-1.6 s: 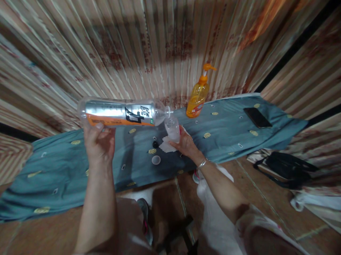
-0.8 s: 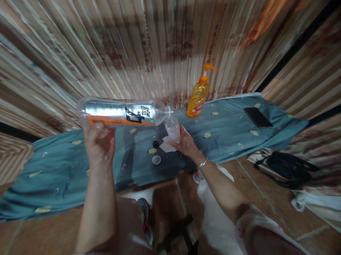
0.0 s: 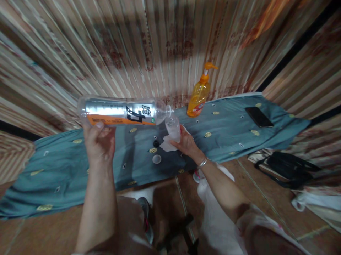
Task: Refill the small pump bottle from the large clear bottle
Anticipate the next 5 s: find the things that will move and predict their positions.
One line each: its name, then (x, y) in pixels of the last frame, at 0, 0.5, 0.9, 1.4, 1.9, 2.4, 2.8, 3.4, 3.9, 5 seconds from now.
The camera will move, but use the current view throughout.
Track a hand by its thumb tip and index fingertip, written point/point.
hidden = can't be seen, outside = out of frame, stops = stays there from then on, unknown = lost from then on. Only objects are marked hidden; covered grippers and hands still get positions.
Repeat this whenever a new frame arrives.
left hand: (108, 124)/(84, 104) (108, 124)/(87, 106) (108, 124)/(86, 106) (107, 124)/(89, 110) (105, 123)/(97, 120) (105, 123)/(97, 121) (106, 123)/(97, 120) (106, 122)/(93, 116) (106, 123)/(94, 117) (106, 123)/(96, 121)

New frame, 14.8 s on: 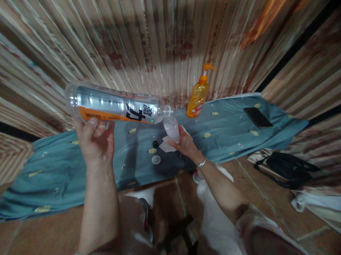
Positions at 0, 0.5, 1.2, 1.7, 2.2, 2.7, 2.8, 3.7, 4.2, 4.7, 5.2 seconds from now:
left hand: (102, 122)/(87, 111) (102, 121)/(87, 110) (101, 119)/(86, 112) (99, 120)/(86, 114) (95, 120)/(80, 111) (95, 120)/(80, 115) (94, 120)/(79, 114) (95, 120)/(80, 113) (93, 120)/(76, 112) stops

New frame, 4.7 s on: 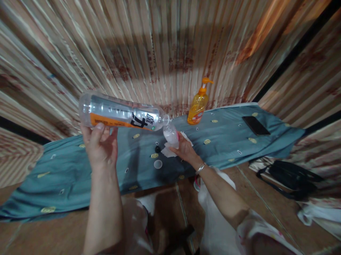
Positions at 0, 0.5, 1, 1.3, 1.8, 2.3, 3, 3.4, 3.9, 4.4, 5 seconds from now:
large clear bottle with silver and orange label: (125, 114) (125, 114) (125, 113) (126, 112) (135, 115) (134, 123) (128, 127) (129, 125) (130, 123) (131, 119) (133, 116)
left hand: (109, 125)/(96, 118) (109, 125)/(96, 119) (109, 124)/(96, 119) (111, 123)/(97, 119) (119, 124)/(106, 120) (111, 126)/(111, 127) (103, 130)/(104, 130) (105, 128)/(105, 128) (108, 124)/(106, 125) (109, 120)/(103, 117) (111, 116)/(100, 110)

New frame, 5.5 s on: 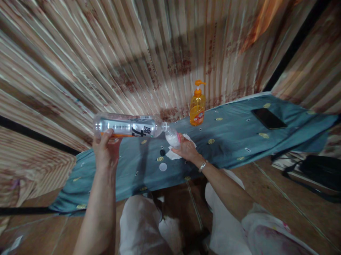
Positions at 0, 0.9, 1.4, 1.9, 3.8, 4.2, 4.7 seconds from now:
left hand: (114, 130)/(104, 123) (117, 129)/(106, 123) (117, 128)/(107, 123) (117, 127)/(109, 127) (119, 124)/(110, 122) stops

